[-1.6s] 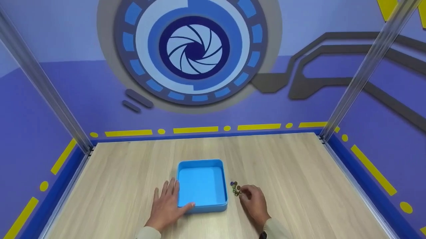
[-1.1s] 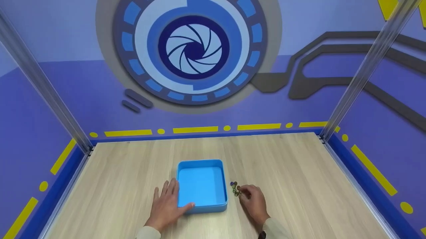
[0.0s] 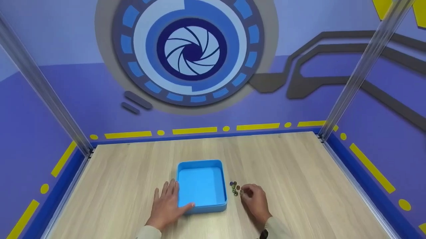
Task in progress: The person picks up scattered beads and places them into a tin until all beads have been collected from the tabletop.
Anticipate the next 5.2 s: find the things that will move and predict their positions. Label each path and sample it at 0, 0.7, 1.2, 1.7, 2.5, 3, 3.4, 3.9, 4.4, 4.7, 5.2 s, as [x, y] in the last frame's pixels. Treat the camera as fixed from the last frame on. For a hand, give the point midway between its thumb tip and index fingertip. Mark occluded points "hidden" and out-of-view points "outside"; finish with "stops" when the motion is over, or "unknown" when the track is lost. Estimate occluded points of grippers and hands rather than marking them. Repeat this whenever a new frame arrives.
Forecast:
green glass bead: [242, 191] [241, 186] [238, 184] [236, 183] [232, 181] [232, 181] [230, 181] [228, 181] [225, 181] [224, 181] [222, 181]
right hand: [244, 193] [244, 188] [241, 187] [238, 185] [233, 183] [234, 183] [233, 183] [230, 183] [228, 183] [227, 183] [224, 182]

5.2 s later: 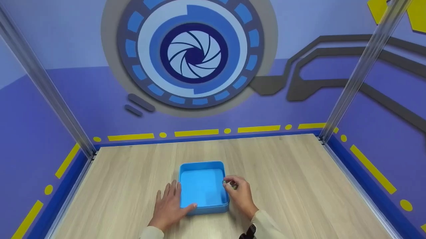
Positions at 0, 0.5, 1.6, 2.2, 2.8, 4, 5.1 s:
green glass bead: [224, 182] [222, 181] [214, 182] [212, 180] [208, 180] [204, 179] [183, 192]
right hand: [226, 183] [224, 184] [218, 185] [215, 184] [211, 184] [207, 183] [206, 183]

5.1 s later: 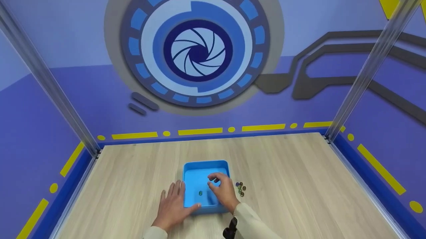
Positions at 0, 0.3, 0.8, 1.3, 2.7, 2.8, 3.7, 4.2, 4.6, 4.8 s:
right hand: [210, 182] [211, 181] [216, 180] [222, 179] [244, 176] [245, 176] [250, 180] [252, 183] [254, 184] [253, 186]

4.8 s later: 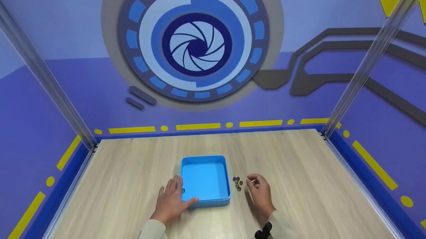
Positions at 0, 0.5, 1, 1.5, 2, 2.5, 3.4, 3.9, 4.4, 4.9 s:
right hand: [250, 181] [248, 183] [248, 184] [246, 186] [244, 189] stops

